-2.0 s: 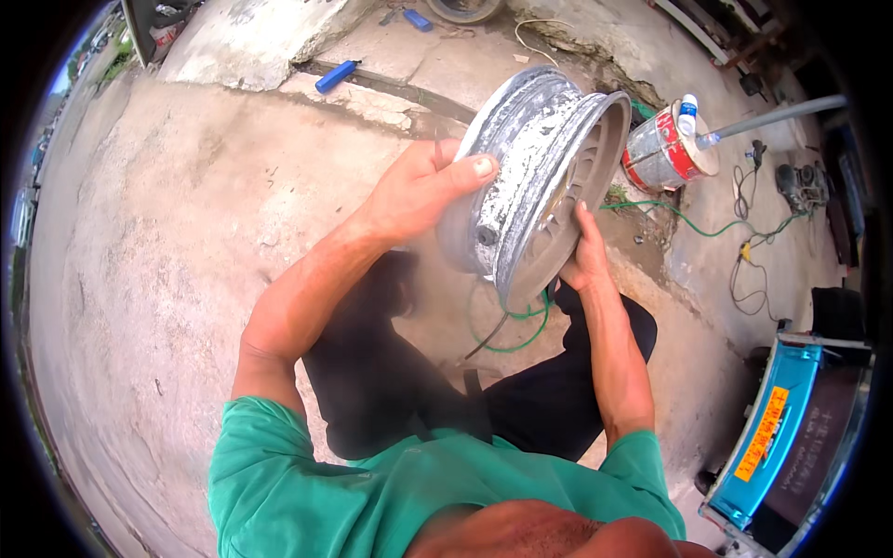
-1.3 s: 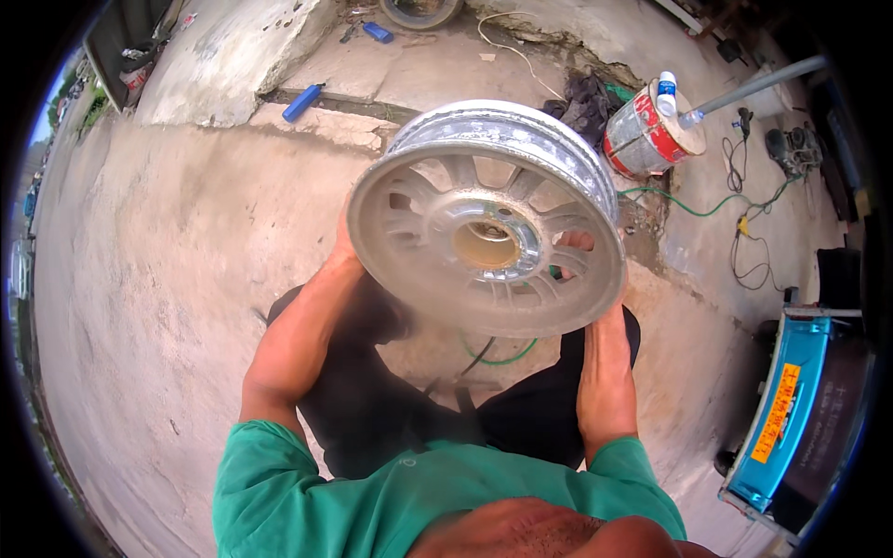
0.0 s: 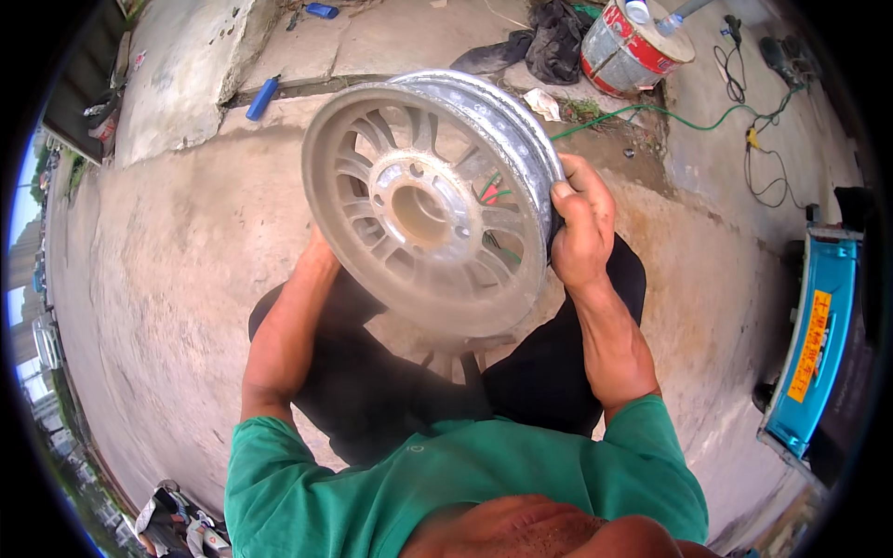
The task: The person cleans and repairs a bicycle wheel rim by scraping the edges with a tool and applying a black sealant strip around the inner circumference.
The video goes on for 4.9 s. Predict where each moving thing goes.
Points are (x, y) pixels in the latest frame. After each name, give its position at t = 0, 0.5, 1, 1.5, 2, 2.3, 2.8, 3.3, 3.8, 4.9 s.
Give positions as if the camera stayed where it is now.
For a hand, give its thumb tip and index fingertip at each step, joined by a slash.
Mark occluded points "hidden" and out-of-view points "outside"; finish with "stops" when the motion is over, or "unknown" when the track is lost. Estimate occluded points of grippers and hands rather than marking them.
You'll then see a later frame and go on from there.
silver metal wheel rim: (430, 206) (433, 203) (433, 196) (452, 172) (446, 164) (436, 147) (420, 148) (442, 179) (437, 242) (440, 231)
screwdriver with yellow and black handle: hidden hidden hidden (263, 354) (263, 354) (263, 354) (263, 354) (263, 354) (355, 293) (365, 285)
left hand: (362, 169)/(378, 161) (366, 168)/(384, 161) (368, 161)/(390, 156) (369, 174)/(394, 172) (363, 171)/(385, 169) (337, 149)/(359, 148) (309, 146)/(331, 150) (354, 171)/(374, 181) (419, 215)/(418, 231) (419, 283)/(410, 256)
right hand: (559, 187)/(535, 163) (548, 217)/(518, 136) (551, 189)/(514, 125) (567, 152)/(539, 158) (549, 142)/(528, 153) (546, 128)/(521, 123) (518, 141)/(479, 141) (519, 209)/(516, 195) (444, 215)/(459, 223) (449, 210)/(454, 218)

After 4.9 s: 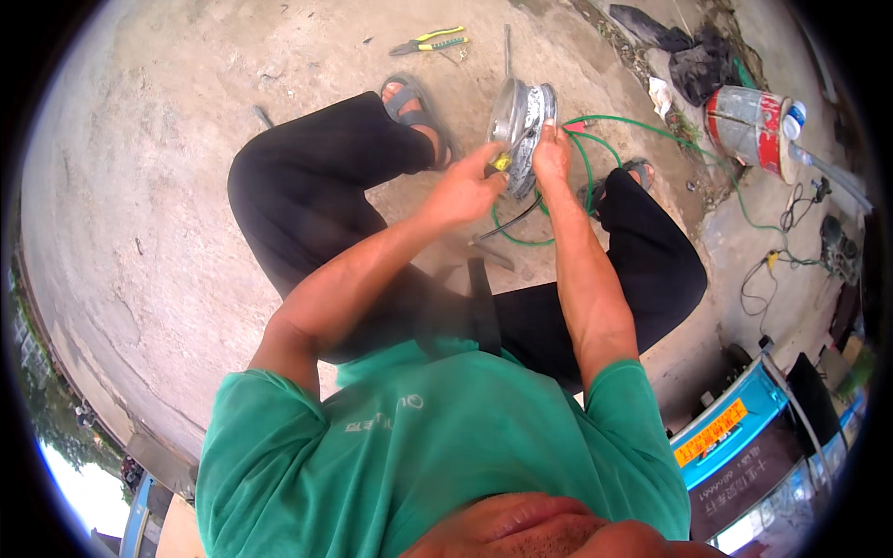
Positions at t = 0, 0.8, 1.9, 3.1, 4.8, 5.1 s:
silver metal wheel rim: (523, 133) (523, 137) (518, 135) (519, 139) (500, 155) (508, 160)
screwdriver with yellow and black handle: (507, 159) (529, 162) (542, 135) (550, 114) (501, 156) (493, 189)
left hand: (502, 176)/(503, 142) (511, 154)/(519, 152) (509, 144)/(512, 126) (503, 130)/(513, 116) (480, 170)/(492, 149) (484, 198)/(493, 168)
right hand: (550, 122)/(542, 129) (528, 163)/(521, 173) (520, 141)/(530, 141) (523, 149)/(532, 146) (504, 149)/(512, 150) (512, 153)/(523, 154)

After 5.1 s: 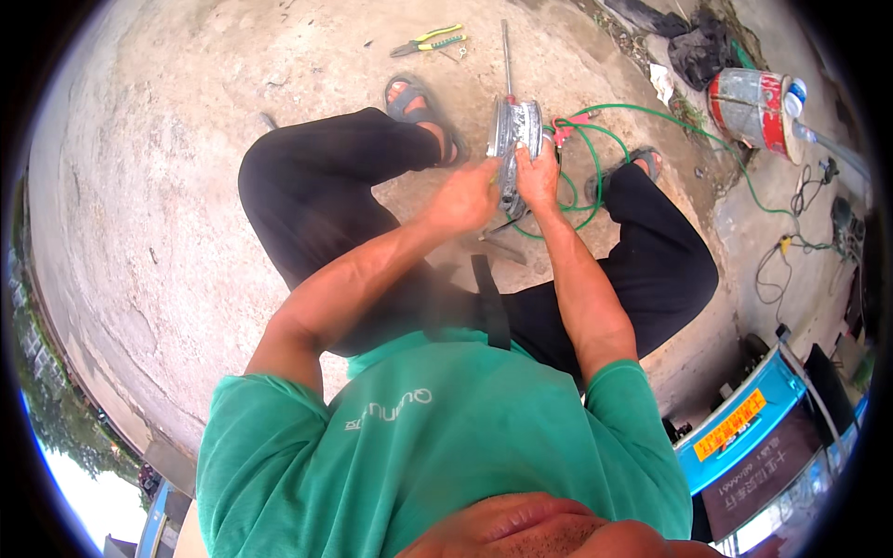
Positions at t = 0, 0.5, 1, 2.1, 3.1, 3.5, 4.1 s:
silver metal wheel rim: (515, 151) (509, 154) (511, 152) (513, 151) (508, 131) (510, 128) (511, 1)
screwdriver with yellow and black handle: (497, 173) (506, 149) (510, 162) (510, 134) (521, 170) (521, 164) (603, 59)
left hand: (491, 187)/(499, 157) (496, 168)/(504, 150) (495, 186)/(504, 166) (497, 153)/(500, 138) (511, 184)/(513, 157) (511, 95)/(491, 96) outside
right hand: (518, 143)/(530, 144) (511, 167)/(522, 164) (516, 157)/(529, 155) (514, 163)/(525, 157) (536, 132)/(521, 137) (541, 121)/(522, 127) (605, 55)/(600, 74)

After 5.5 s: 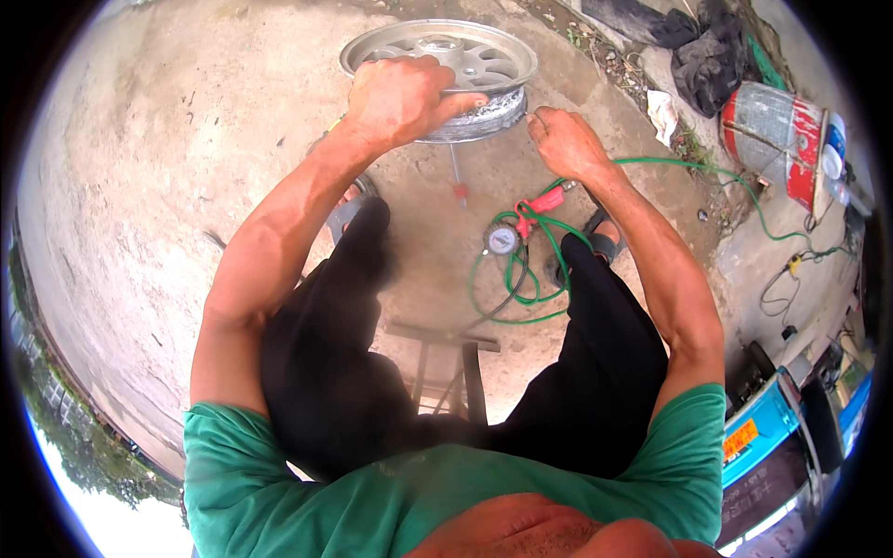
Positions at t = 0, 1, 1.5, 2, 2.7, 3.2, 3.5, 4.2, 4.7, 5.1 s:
silver metal wheel rim: (444, 78) (449, 81) (447, 84) (450, 82) (460, 82) (455, 78) (455, 79) (455, 68) (492, 70) (485, 74)
screwdriver with yellow and black handle: (544, 126) (549, 120) (534, 132) (546, 126) (619, 199) (553, 118) (553, 114) (585, 183) (559, 165) (584, 154)
left hand: (476, 104)/(435, 92) (507, 99)/(466, 92) (505, 110)/(466, 98) (516, 106)/(470, 97) (526, 129)/(488, 115) (520, 86)/(475, 85) (524, 90)/(480, 89) (524, 64)/(478, 66) (505, 81)/(476, 64) (465, 95)/(447, 71)
right hand: (530, 119)/(541, 129) (543, 117)/(553, 126) (536, 128)/(550, 136) (542, 123)/(560, 132) (532, 153)/(547, 159) (551, 120)/(564, 134) (546, 114)/(562, 124) (484, 165)/(499, 166) (555, 83)/(554, 104) (574, 73)/(563, 96)

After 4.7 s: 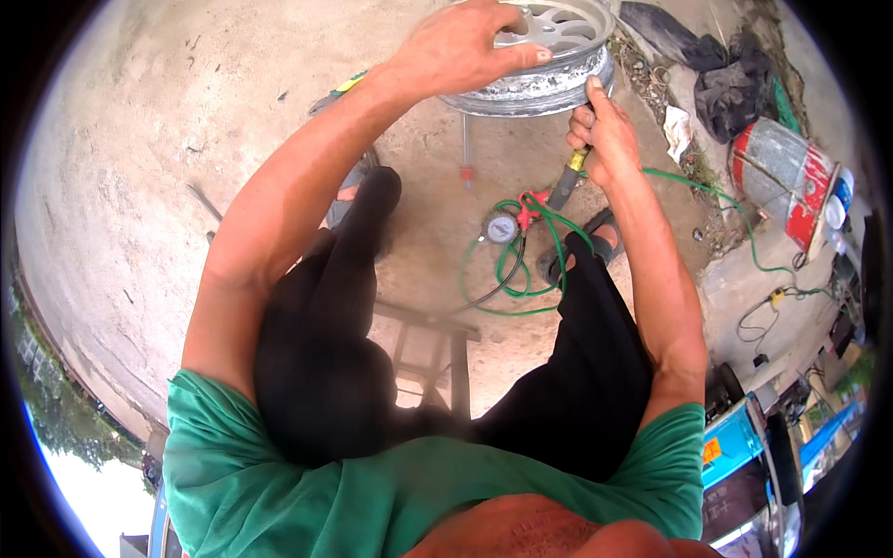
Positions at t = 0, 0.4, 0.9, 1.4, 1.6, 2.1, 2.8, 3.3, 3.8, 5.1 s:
silver metal wheel rim: (527, 53) (520, 55) (501, 69) (494, 65) (495, 69) (492, 67) (497, 78) (500, 80) (512, 71) (525, 70)
screwdriver with yellow and black handle: (576, 160) (602, 154) (602, 83) (669, 182) (663, 196) (601, 92) (651, 213) (604, 114) (590, 111) (636, 212)
left hand: (545, 66)/(513, 43) (497, 72)/(480, 45) (495, 82)/(461, 57) (511, 81)/(470, 57) (515, 94)/(473, 70) (518, 89)/(477, 69) (520, 130)/(488, 105) (532, 118)/(496, 93) (531, 92)/(494, 66) (588, 97)/(548, 74)
right hand: (587, 78)/(581, 99) (607, 73)/(591, 93) (602, 81)/(606, 91) (588, 111)/(596, 118) (572, 129)/(579, 136) (604, 94)/(613, 103) (571, 159)/(581, 162) (597, 118)/(605, 125) (590, 111)/(597, 116) (548, 161)/(562, 166)

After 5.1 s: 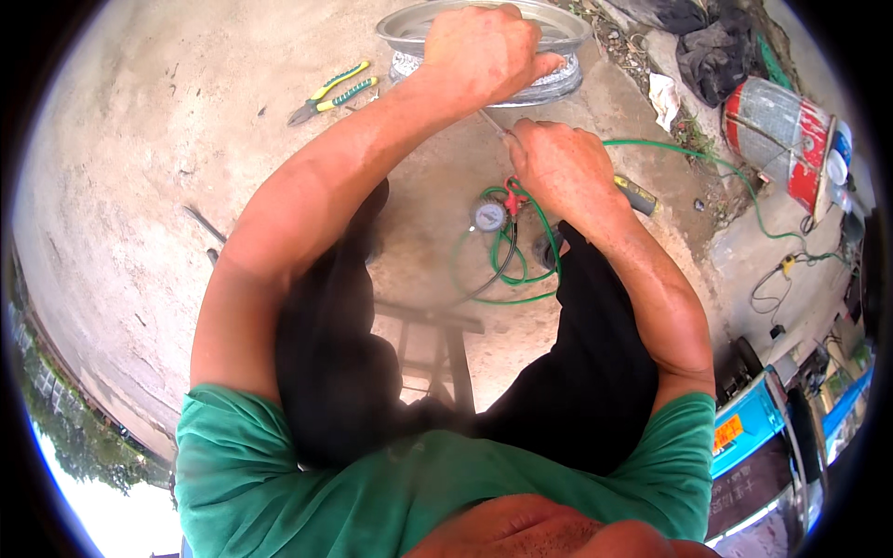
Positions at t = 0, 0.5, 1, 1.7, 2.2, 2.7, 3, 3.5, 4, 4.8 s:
silver metal wheel rim: (486, 53) (504, 48) (447, 37) (452, 68) (454, 73) (455, 71) (455, 75) (461, 73) stops
screwdriver with yellow and black handle: (621, 186) (589, 156) (600, 137) (554, 83) (650, 172) (662, 175) (658, 151) (653, 174) (655, 155) (648, 171)
left hand: (553, 71)/(511, 53) (524, 43)/(491, 27) (433, 14)/(406, 21) (462, 71)/(421, 58) (485, 77)/(441, 64) (487, 79)/(445, 66) (478, 80)/(439, 69) (494, 81)/(448, 69) (479, 78)/(435, 67) (489, 70)/(445, 61)
right hand: (521, 141)/(538, 146) (578, 69)/(572, 90) (588, 48)/(578, 74) (554, 84)/(562, 89) (557, 121)/(568, 123) (562, 116)/(569, 122) (563, 102)/(570, 107) (553, 127)/(559, 130) (559, 107)/(569, 110) (548, 122)/(560, 123)

